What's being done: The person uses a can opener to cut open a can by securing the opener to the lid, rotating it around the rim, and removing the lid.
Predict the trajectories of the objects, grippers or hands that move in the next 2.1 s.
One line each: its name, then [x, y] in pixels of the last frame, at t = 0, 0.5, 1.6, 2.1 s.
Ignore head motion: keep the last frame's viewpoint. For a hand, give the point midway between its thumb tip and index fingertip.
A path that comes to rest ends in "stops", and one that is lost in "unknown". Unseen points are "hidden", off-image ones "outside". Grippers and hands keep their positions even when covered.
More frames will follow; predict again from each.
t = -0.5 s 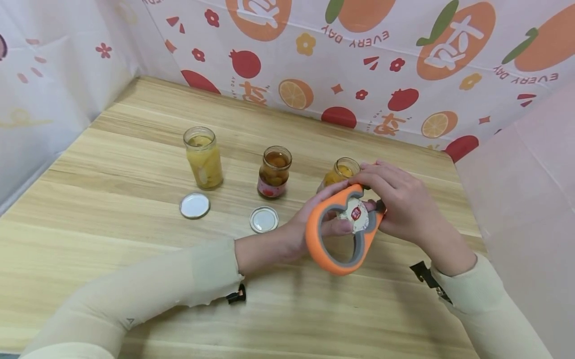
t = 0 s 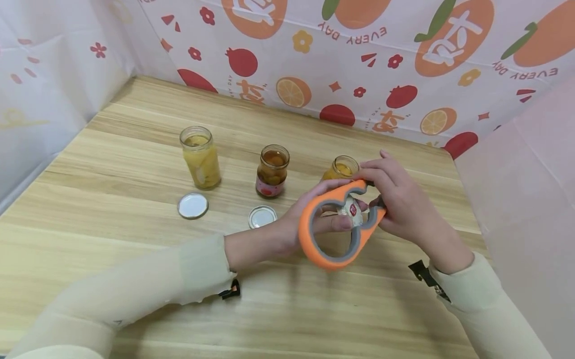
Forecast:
orange and gray jar opener: [339, 222] [364, 207] [379, 172] hidden
small white jar lid with red logo: [352, 210] [348, 204] [337, 236] hidden
left hand: [339, 199] [338, 212] [326, 245] unknown
right hand: [346, 187] [373, 184] [380, 183] unknown

